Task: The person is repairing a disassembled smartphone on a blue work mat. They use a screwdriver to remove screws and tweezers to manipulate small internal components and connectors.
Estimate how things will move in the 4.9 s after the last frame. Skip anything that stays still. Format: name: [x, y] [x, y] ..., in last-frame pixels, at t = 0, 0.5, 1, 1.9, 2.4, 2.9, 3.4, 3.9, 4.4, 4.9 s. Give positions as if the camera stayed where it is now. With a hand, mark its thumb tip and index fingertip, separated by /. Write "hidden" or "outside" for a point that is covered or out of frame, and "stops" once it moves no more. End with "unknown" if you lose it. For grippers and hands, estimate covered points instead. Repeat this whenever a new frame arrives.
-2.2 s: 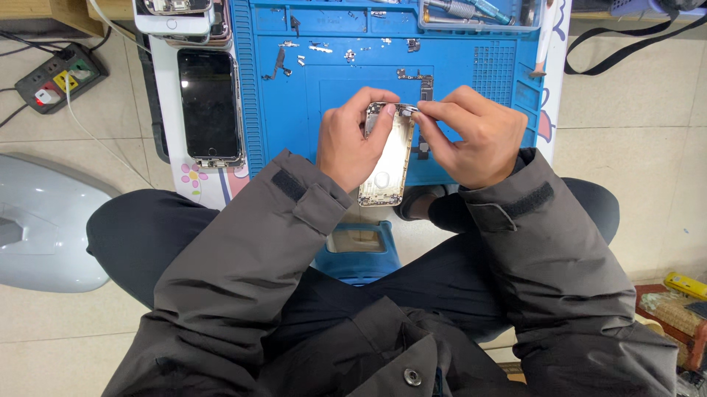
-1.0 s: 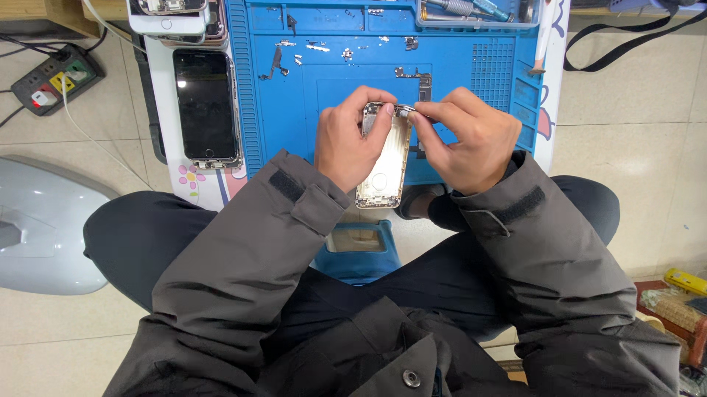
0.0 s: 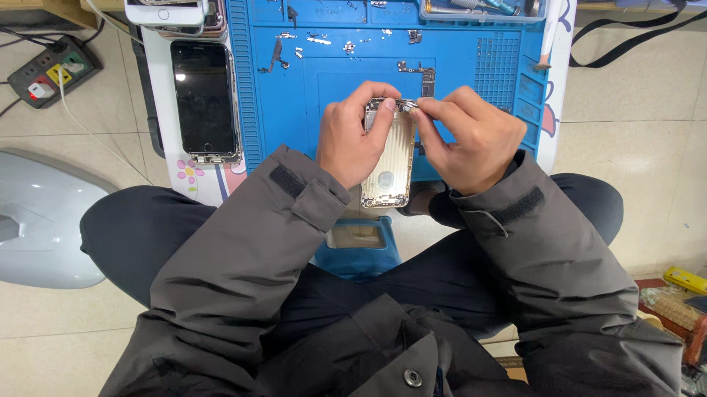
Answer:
silver phone rear housing: [388, 152] [382, 153] [385, 153] [386, 151] [387, 152] [388, 153] [388, 153] [387, 141] [366, 125] [359, 103]
curved metal tweezers: [412, 104] [410, 107] [428, 112] [426, 106] [418, 104] [418, 104] [417, 102] [466, 79] [472, 81] [469, 91]
left hand: [387, 104]/[398, 100] [386, 106]/[397, 104] [386, 105]/[397, 100] [390, 106]/[396, 102] [391, 107]/[398, 95] [389, 108]/[396, 100] [386, 104]/[395, 99] [395, 103]/[388, 81] [375, 91]/[383, 53] [387, 81]/[382, 72]
right hand: [419, 105]/[417, 106] [419, 110]/[415, 109] [419, 105]/[419, 104] [421, 102]/[420, 102] [422, 101]/[418, 101] [421, 102]/[419, 102] [419, 102]/[418, 100] [453, 74]/[457, 61] [467, 82]/[475, 66] [511, 73]/[513, 72]

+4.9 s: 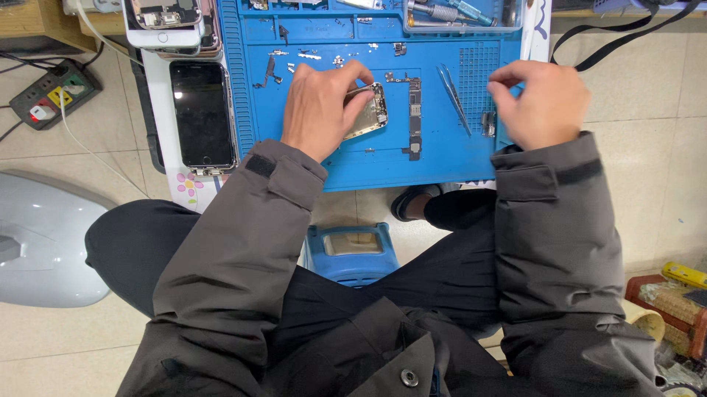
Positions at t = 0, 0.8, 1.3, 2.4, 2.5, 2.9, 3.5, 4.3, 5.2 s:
small black phone component: [488, 124] [484, 124] [457, 103] [370, 108] stops
left hand: [374, 92]/[369, 84] [376, 100]/[376, 89] [372, 102]/[376, 90] [353, 111]/[364, 103] [354, 113]/[363, 104] [360, 137]/[367, 101] [360, 138]/[368, 93] [365, 158]/[366, 128] [370, 167]/[378, 122]
right hand: [492, 80]/[494, 79] [494, 116]/[489, 115] [463, 91]/[462, 91] [377, 107]/[379, 104] [377, 107]/[376, 104] [384, 102]/[381, 109] [387, 102]/[380, 111] [389, 101]/[381, 112] [382, 105]/[386, 107]

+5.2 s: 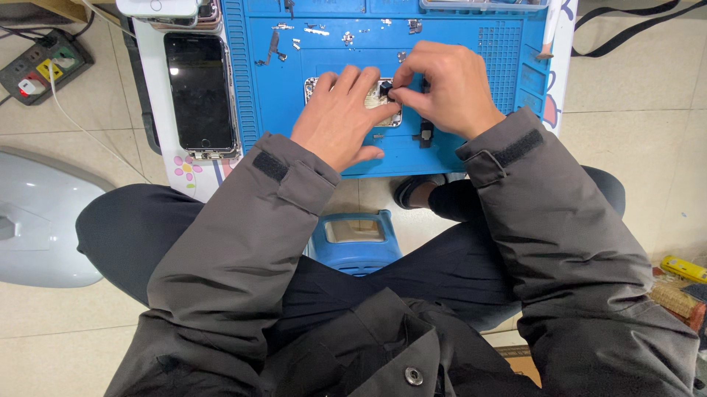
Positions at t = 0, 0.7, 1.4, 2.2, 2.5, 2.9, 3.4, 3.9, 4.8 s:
left hand: [380, 154]/[391, 107] [386, 157]/[394, 103] [385, 161]/[397, 102] [387, 139]/[384, 81] [381, 136]/[373, 84] [382, 126]/[370, 86] [386, 121]/[367, 92] [385, 125]/[368, 88] [366, 103]/[367, 94]
right hand: [396, 88]/[400, 90] [403, 92]/[411, 98] [394, 82]/[412, 96] [398, 81]/[417, 93] [399, 83]/[414, 92] [407, 77]/[413, 96] [400, 90]/[411, 95] [402, 92]/[408, 96] [397, 97]/[416, 95]

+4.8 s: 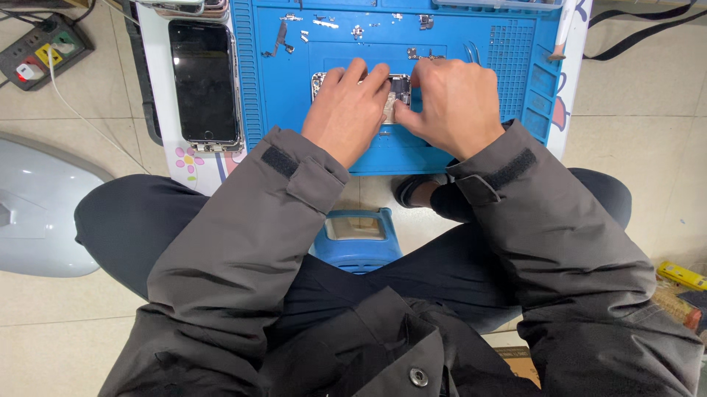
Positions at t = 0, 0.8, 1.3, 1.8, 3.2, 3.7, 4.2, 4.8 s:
curved metal tweezers: [473, 53] [473, 53] [473, 53] [473, 53] [449, 153] [435, 149] [430, 151] [438, 146]
left hand: [373, 99]/[375, 91] [385, 118]/[385, 87] [387, 122]/[382, 84] [390, 118]/[386, 91] [377, 122]/[390, 82] [378, 121]/[391, 81] [378, 123]/[390, 81] [379, 121]/[397, 80]
right hand: [405, 94]/[424, 93] [409, 95]/[414, 93] [420, 78]/[422, 79] [550, 16]/[552, 22] [452, 140]/[459, 127] [418, 150]/[419, 147] [413, 151]/[415, 144] [419, 146]/[417, 147]

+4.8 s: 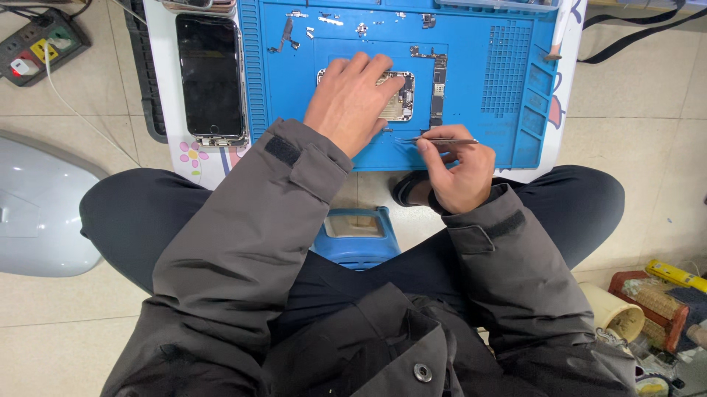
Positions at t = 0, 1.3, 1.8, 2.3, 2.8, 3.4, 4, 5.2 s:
curved metal tweezers: [440, 141] [472, 71] [500, 67] [493, 99] [485, 100] [494, 88] [494, 80] [470, 108]
left hand: [381, 117]/[399, 77] [407, 91]/[406, 94] [412, 84]/[411, 76] [420, 89]/[416, 82] [420, 89]/[419, 84] [420, 91]/[416, 86] [418, 91]/[416, 76] [402, 111]/[400, 96]
right hand: [421, 141]/[419, 143] [444, 77]/[444, 86] [469, 75]/[477, 66] [448, 105]/[450, 101] [446, 106]/[446, 103] [450, 95]/[454, 90] [459, 85]/[463, 80] [447, 104]/[447, 107]

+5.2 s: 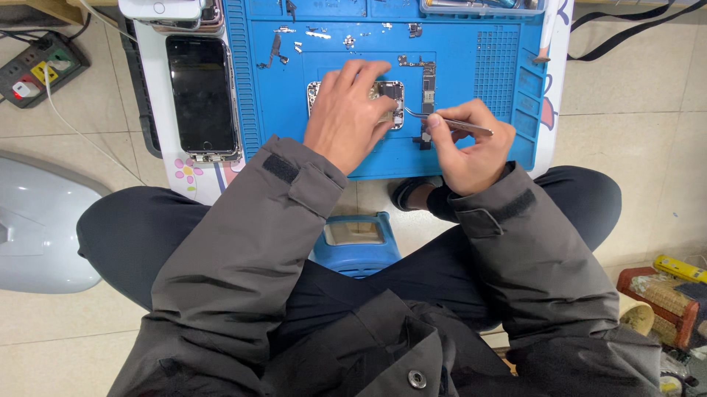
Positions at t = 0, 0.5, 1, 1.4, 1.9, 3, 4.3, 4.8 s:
silver phone rear housing: [357, 106] [356, 106] [356, 107] [355, 106] [359, 109] [406, 148] stops
curved metal tweezers: [449, 122] [437, 117] [442, 109] [450, 107] [463, 102] [480, 116] [431, 139] [430, 139]
small black phone component: [392, 92] [392, 92] [392, 92] [392, 92] [392, 92] [383, 109] [383, 122] [383, 122]
left hand: [392, 121]/[390, 106] [389, 118]/[391, 107] [385, 115]/[389, 107] [386, 114]/[387, 107] [372, 114]/[402, 69] [393, 114]/[386, 94] [385, 128]/[388, 108] [385, 128]/[389, 108]
right hand: [434, 113]/[435, 117] [424, 110]/[428, 113] [426, 107]/[428, 105] [436, 100]/[436, 102] [449, 96]/[451, 96] [456, 104]/[464, 103] [411, 127]/[416, 127] [410, 128]/[415, 128]

